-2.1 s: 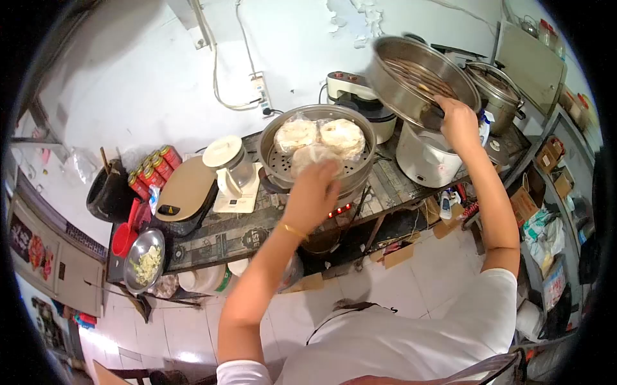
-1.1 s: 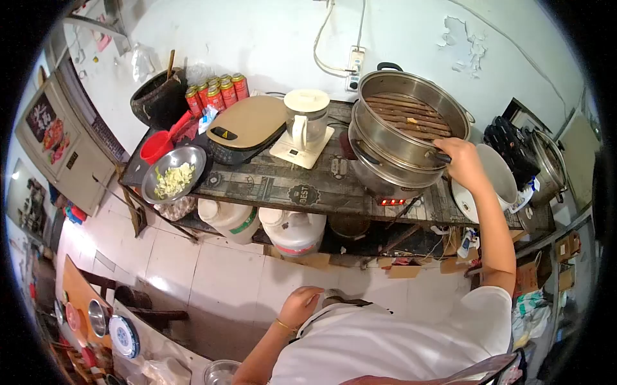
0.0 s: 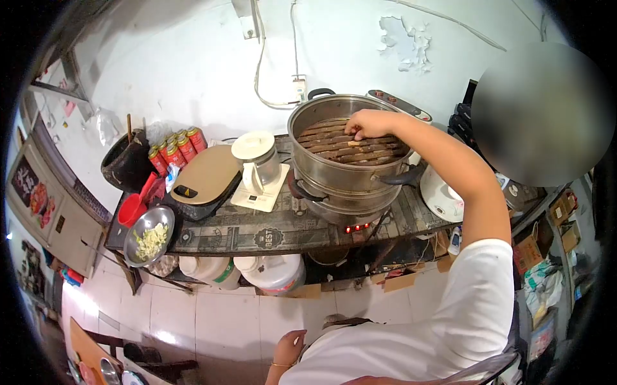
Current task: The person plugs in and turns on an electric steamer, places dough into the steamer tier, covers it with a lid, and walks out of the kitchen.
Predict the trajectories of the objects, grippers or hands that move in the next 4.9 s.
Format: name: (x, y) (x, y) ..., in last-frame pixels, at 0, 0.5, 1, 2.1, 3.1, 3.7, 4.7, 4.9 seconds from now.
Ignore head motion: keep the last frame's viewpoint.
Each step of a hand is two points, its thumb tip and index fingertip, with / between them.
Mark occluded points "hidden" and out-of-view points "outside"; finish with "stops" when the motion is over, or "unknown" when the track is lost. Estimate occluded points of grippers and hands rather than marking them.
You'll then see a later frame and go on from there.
plastic-wrapped dough portion: hidden hidden hidden outside outside outside (192, 237) (325, 113)
plastic-wrapped dough portion: hidden hidden hidden hidden outside outside (358, 121) (384, 107)
left hand: (303, 336)/(305, 333) (308, 328)/(310, 325) (305, 334)/(307, 330) outside outside outside (170, 244)/(183, 221) (293, 105)/(299, 109)
right hand: (358, 139)/(350, 132) (356, 144)/(354, 141) (352, 143)/(354, 139) (181, 374)/(178, 373) outside outside (377, 155)/(385, 121) (390, 117)/(399, 104)

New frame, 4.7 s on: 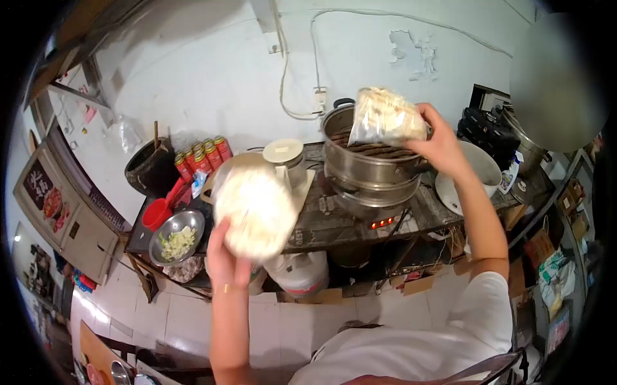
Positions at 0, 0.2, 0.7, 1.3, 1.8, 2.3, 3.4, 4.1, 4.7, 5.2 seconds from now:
plastic-wrapped dough portion: (255, 210) (360, 113) (359, 134) hidden hidden hidden (343, 135) stops
plastic-wrapped dough portion: (388, 117) (403, 110) (385, 128) hidden hidden hidden hidden hidden hidden hidden
plastic-wrapped dough portion: hidden hidden hidden outside outside outside (390, 126) hidden hidden hidden
left hand: (227, 220)/(236, 204) (332, 108)/(335, 112) (347, 117)/(346, 116) (205, 382)/(197, 378) outside outside (292, 314)/(296, 295) outside outside outside
right hand: (404, 142)/(407, 117) (408, 118)/(414, 107) (399, 132)/(395, 119) (284, 271)/(276, 261) (205, 367)/(202, 366) (210, 354)/(210, 352) (391, 111)/(387, 100) (368, 119)/(367, 102) (221, 250)/(213, 237) (211, 272)/(205, 260)

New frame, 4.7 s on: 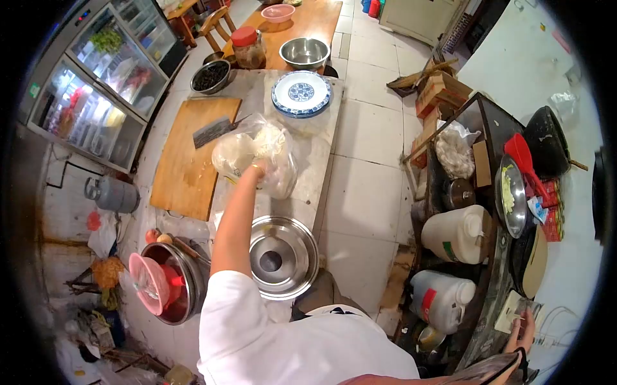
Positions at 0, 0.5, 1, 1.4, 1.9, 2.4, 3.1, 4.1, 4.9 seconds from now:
domed steel lid with black knob: (277, 258) (277, 258) (277, 258) (277, 258) (277, 258) (277, 258) (278, 257) (518, 363) hidden
plastic-wrapped dough portion: (233, 154) (235, 158) (242, 176) (454, 308) hidden hidden hidden hidden hidden
left hand: (275, 167)/(269, 164) (260, 180)/(251, 178) (234, 191)/(226, 188) (447, 321)/(456, 285) outside/(458, 377) (425, 374)/(433, 367) (285, 275)/(269, 262) unknown
right hand: (521, 322)/(529, 310) (515, 321)/(522, 310) (508, 332)/(512, 323) (464, 357)/(490, 324) unknown

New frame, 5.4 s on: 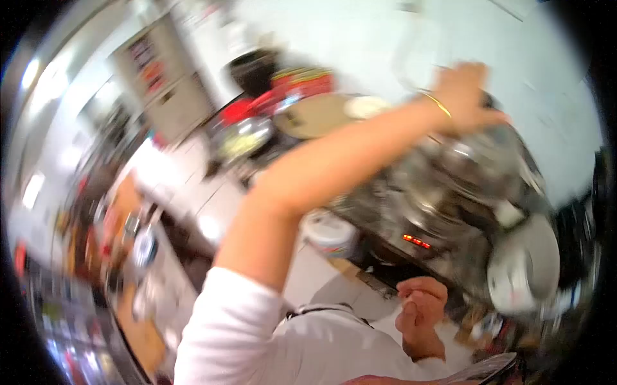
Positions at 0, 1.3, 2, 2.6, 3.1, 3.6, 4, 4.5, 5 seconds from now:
large clear plastic bag of dough: hidden (159, 298) (173, 302) (176, 311) hidden hidden hidden hidden hidden
left hand: (503, 125)/(482, 68) (144, 303)/(148, 305) (164, 292)/(153, 302) (172, 302)/(161, 304) (127, 218)/(127, 222) (160, 160)/(162, 163) (153, 156)/(154, 159) (151, 163)/(151, 164) (154, 131)/(156, 133)
right hand: (411, 310)/(411, 294) (189, 245)/(187, 241) (172, 231)/(170, 228) (180, 188)/(181, 188) (215, 191)/(219, 192) (219, 177)/(220, 180) (204, 154)/(204, 155) (184, 143)/(184, 145) (180, 136)/(180, 137)

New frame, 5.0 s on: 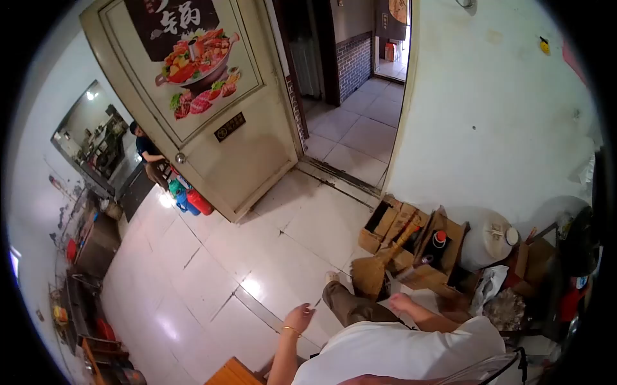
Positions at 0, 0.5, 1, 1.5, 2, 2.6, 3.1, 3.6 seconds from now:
left hand: (314, 311)/(309, 306) (277, 245)/(276, 249) (277, 186)/(276, 189) (337, 99)/(337, 103) (326, 90)/(326, 94) (356, 67)/(355, 69) (382, 53)/(381, 56) (388, 40)/(387, 40)
right hand: (390, 300)/(389, 302) (340, 198)/(341, 198) (345, 139)/(347, 143) (382, 163)/(378, 164) (403, 105)/(403, 106) (403, 88)/(402, 90) (419, 78)/(420, 78) (408, 25)/(408, 26)

